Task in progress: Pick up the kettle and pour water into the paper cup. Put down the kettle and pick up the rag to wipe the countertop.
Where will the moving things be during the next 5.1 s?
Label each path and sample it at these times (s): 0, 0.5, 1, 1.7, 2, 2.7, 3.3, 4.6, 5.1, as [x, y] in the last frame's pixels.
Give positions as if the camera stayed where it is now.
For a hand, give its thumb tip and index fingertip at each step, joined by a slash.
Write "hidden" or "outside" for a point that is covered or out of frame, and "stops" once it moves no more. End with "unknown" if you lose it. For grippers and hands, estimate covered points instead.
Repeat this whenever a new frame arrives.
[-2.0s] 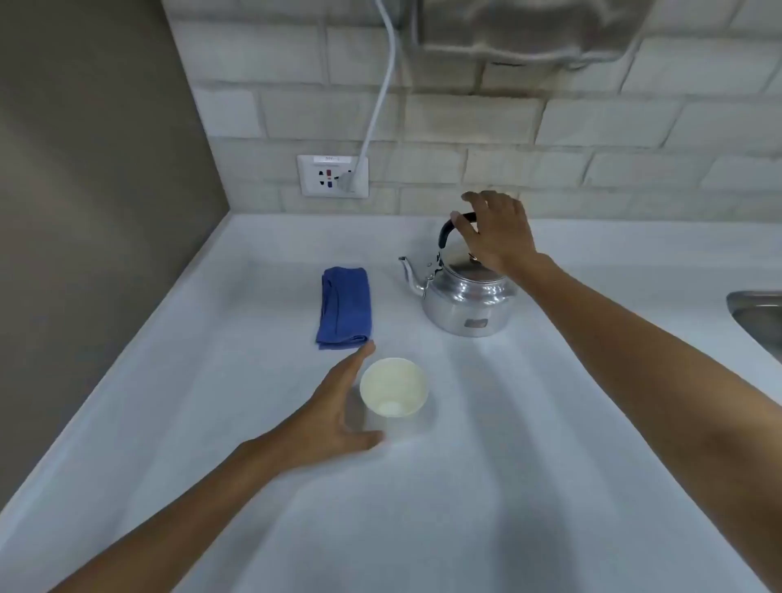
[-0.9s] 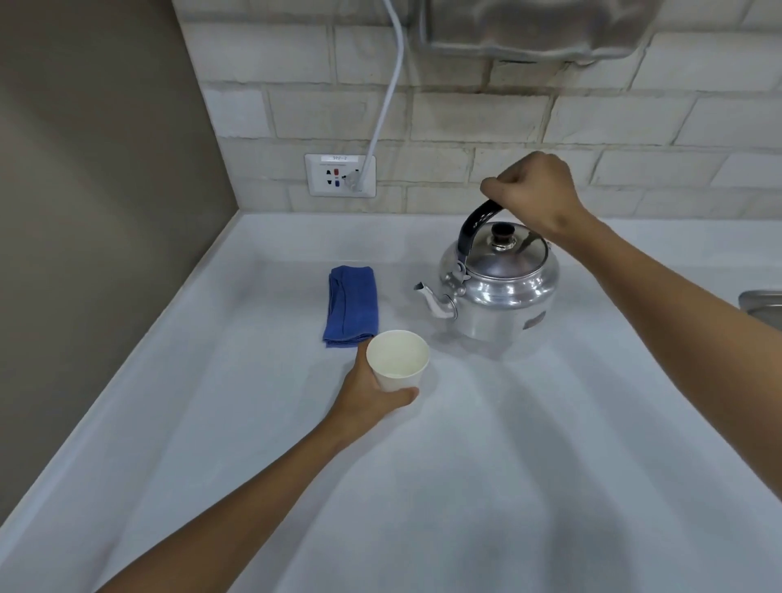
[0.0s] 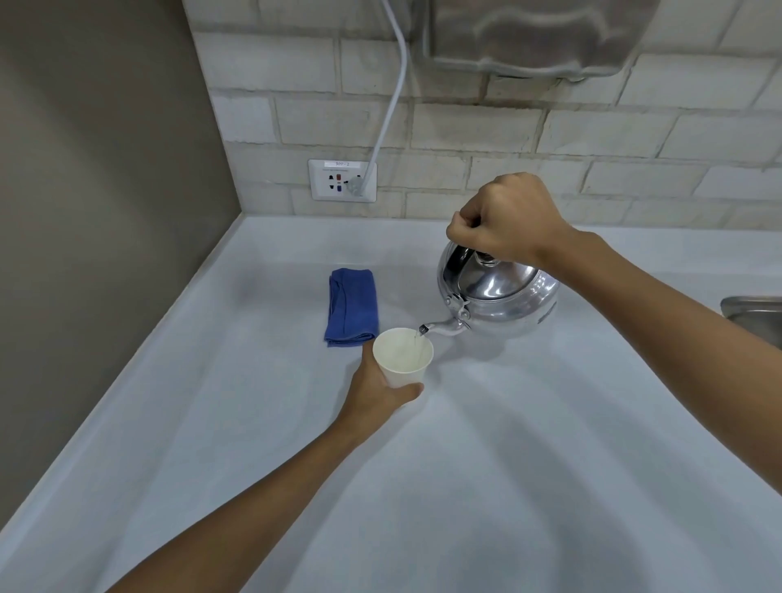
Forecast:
silver kettle with black handle: [499, 287] [494, 277] [496, 271] [500, 266] [501, 264] [503, 263] [504, 265] [455, 289] [452, 294]
right hand: [471, 216]/[497, 226] [462, 209]/[489, 216] [461, 203]/[490, 214] [463, 199]/[492, 207] [463, 201]/[490, 211] [463, 197]/[495, 208] [467, 198]/[497, 210] [455, 206]/[471, 219] [453, 210]/[461, 235]

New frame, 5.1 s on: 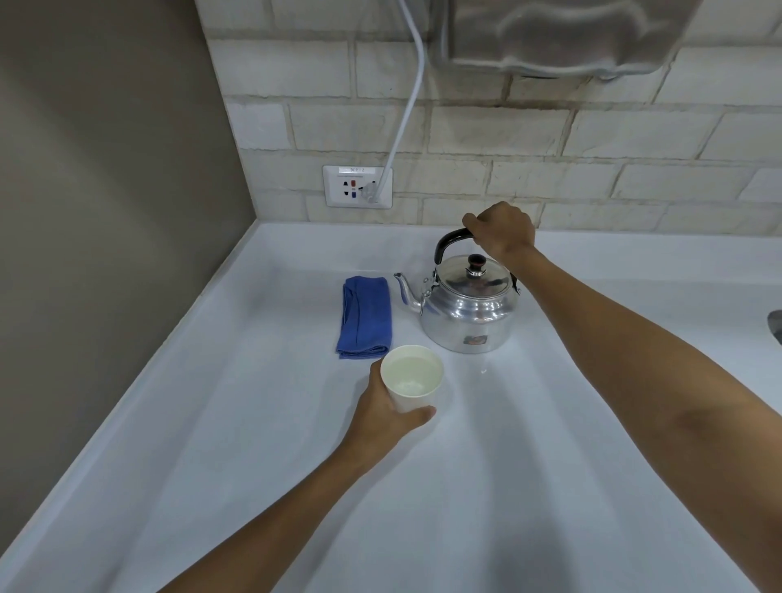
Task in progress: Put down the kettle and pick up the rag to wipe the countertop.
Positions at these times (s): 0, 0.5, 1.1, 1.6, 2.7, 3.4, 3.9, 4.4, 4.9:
folded blue rag: [365, 317] [365, 317] [375, 333] [349, 380] [379, 517] [379, 528] [508, 435] [517, 402] [559, 421]
left hand: [434, 410]/[398, 356] [341, 334]/[346, 305] [387, 336]/[383, 310] [361, 378]/[354, 346] [414, 547]/[396, 486] [313, 425]/[300, 388] stops
right hand: [471, 219]/[480, 245] [477, 375]/[505, 353] [469, 383]/[492, 359] [469, 385]/[491, 360] [470, 385]/[492, 360] [354, 505]/[366, 444] [488, 414]/[495, 373] [503, 388]/[499, 347] [553, 411]/[548, 369]

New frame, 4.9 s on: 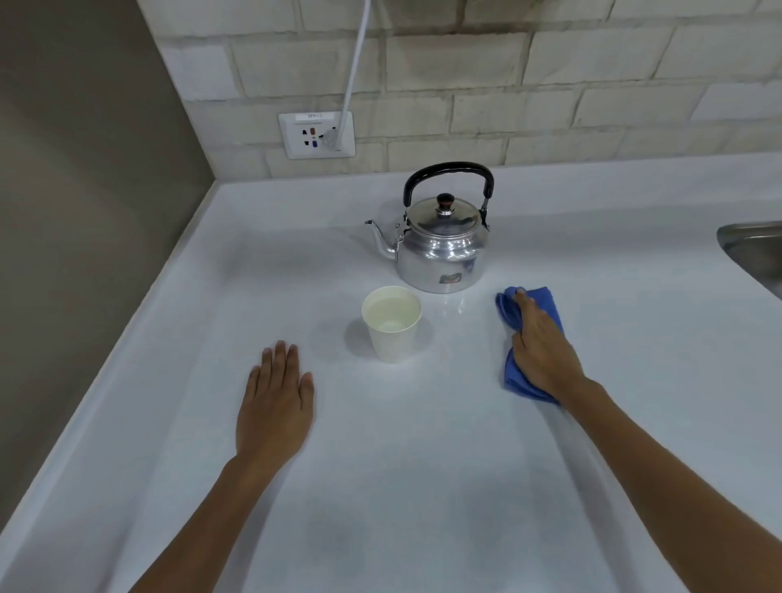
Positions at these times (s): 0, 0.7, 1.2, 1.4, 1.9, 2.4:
folded blue rag: [533, 344] [446, 427] [421, 453] [316, 441] [322, 383] [347, 310]
left hand: [302, 374]/[285, 342] [409, 407]/[421, 390] [437, 428]/[425, 417] [334, 410]/[320, 394] [338, 361]/[332, 326] [362, 293]/[360, 271]
right hand: [526, 334]/[520, 297] [491, 323]/[486, 299] stops

